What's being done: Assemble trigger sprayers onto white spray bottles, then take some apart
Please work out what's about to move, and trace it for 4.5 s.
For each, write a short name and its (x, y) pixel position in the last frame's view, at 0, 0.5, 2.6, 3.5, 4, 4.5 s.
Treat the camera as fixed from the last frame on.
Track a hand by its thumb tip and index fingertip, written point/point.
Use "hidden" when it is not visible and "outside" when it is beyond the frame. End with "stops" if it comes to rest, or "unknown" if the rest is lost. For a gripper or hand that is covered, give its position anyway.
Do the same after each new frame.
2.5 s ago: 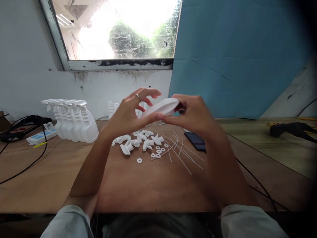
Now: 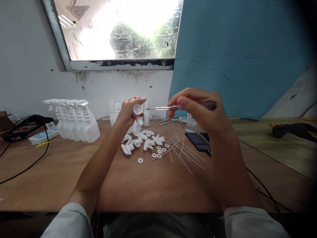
thin metal pick tool: (176, 107) (164, 115) (168, 113) (182, 121) (193, 134) (197, 106)
white trigger sprayer head: (139, 111) (138, 110) (137, 108) (138, 137) hidden hidden
white trigger sprayer head: (81, 102) (81, 102) (81, 102) (81, 102) (87, 99) (93, 95)
white ring washer: hidden hidden (152, 105) (166, 172) stops
left hand: (148, 99)/(139, 102) (147, 100)/(138, 103) (139, 102)/(135, 98) (148, 139)/(150, 134) (96, 98)/(88, 94) (92, 93)/(93, 91)
right hand: (176, 99)/(170, 108) (154, 109)/(162, 120) (163, 107)/(170, 117) (168, 132)/(174, 137) (181, 145)/(171, 142) (186, 101)/(182, 111)

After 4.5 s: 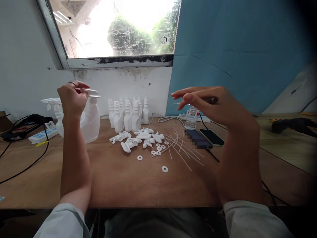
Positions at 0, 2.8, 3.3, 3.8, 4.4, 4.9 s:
thin metal pick tool: (196, 101) hidden hidden hidden (262, 78) (191, 95)
white trigger sprayer head: (89, 93) hidden hidden hidden (235, 73) (169, 98)
white plastic bottle: (91, 124) (154, 108) (149, 114) (149, 115) (148, 120) (148, 120)
left hand: (90, 91)/(90, 88) (155, 109)/(152, 103) (152, 114)/(147, 109) (151, 116)/(148, 111) (144, 94)/(145, 91) (173, 103)/(172, 92)

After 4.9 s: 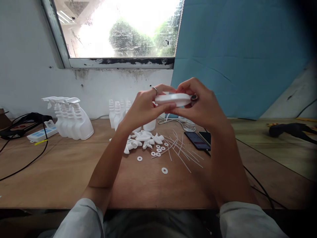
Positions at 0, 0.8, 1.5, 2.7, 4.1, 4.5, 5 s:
thin metal pick tool: (193, 98) (183, 105) (175, 110) (186, 102) (180, 101) (182, 98) (172, 105)
white trigger sprayer head: (172, 100) (161, 89) (155, 94) (152, 99) (150, 94) (151, 96) (152, 99)
left hand: (176, 105)/(174, 95) (163, 93)/(159, 87) (169, 88)/(157, 98) (157, 87)/(152, 97) (154, 76)/(146, 96) (152, 90)/(153, 97) (152, 89)/(154, 98)
right hand: (166, 111)/(177, 95) (172, 98)/(180, 107) (165, 102)/(179, 113) (208, 70)/(179, 103) (193, 88)/(171, 99) (198, 81)/(174, 97) (178, 97)/(165, 103)

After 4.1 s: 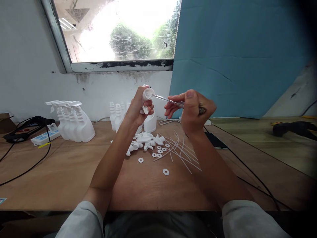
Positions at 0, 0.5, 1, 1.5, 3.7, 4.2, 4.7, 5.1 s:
thin metal pick tool: (177, 103) (180, 100) (171, 107) (187, 113) hidden (183, 118) (186, 113) (191, 114)
white trigger sprayer head: (148, 97) (150, 99) (150, 102) (140, 123) (143, 158) stops
white trigger sprayer head: (74, 104) (74, 104) (74, 104) (74, 104) hidden hidden (79, 104) (88, 104)
white plastic bottle: (86, 129) (86, 129) (86, 129) (86, 129) hidden hidden (90, 129) (98, 130)
row of white spray bottles: (68, 124) (68, 124) (68, 124) (68, 124) hidden hidden (75, 124) (84, 125)
white ring washer: (148, 94) (151, 95) hidden hidden (147, 169) stops
left hand: (152, 79)/(145, 99) (151, 93)/(151, 99) (151, 91)/(153, 101) (146, 125)/(143, 124) unknown
right hand: (189, 90)/(169, 101) (195, 83)/(172, 98) (176, 99)/(164, 104) (170, 107)/(172, 121) unknown

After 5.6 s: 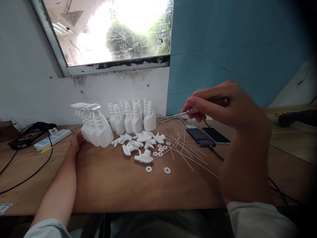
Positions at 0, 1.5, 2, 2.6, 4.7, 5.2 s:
thin metal pick tool: (191, 111) hidden (166, 115) (183, 105) hidden hidden
white trigger sprayer head: (93, 107) (107, 95) (153, 105) (170, 85) hidden hidden
white plastic bottle: (104, 133) (101, 133) (140, 145) (135, 136) (162, 117) (163, 119)
left hand: (76, 130)/(85, 133) (100, 88)/(97, 83) (141, 98)/(138, 87) (160, 126)/(145, 122) (168, 108)/(165, 104) (165, 112)/(160, 105)

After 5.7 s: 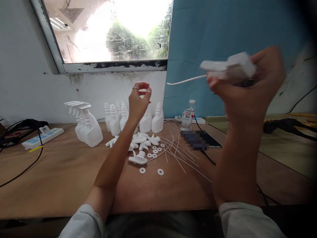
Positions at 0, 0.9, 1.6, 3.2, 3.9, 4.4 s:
thin metal pick tool: (245, 83) (166, 106) (175, 105) (159, 112) (171, 100) (170, 99)
white trigger sprayer head: (234, 69) (143, 92) (131, 92) (137, 105) (144, 107) (145, 107)
thin white dip tube: (187, 81) hidden (176, 136) hidden hidden hidden
left hand: (150, 90)/(150, 85) (159, 90)/(151, 94) (134, 77)/(132, 91) (137, 90)/(134, 99) (151, 95)/(145, 103) (152, 97)/(147, 105)
right hand: (200, 84)/(231, 78) (147, 104)/(160, 110) (165, 107)/(169, 113) (148, 104)/(153, 116) (171, 85)/(167, 101) (171, 87)/(167, 99)

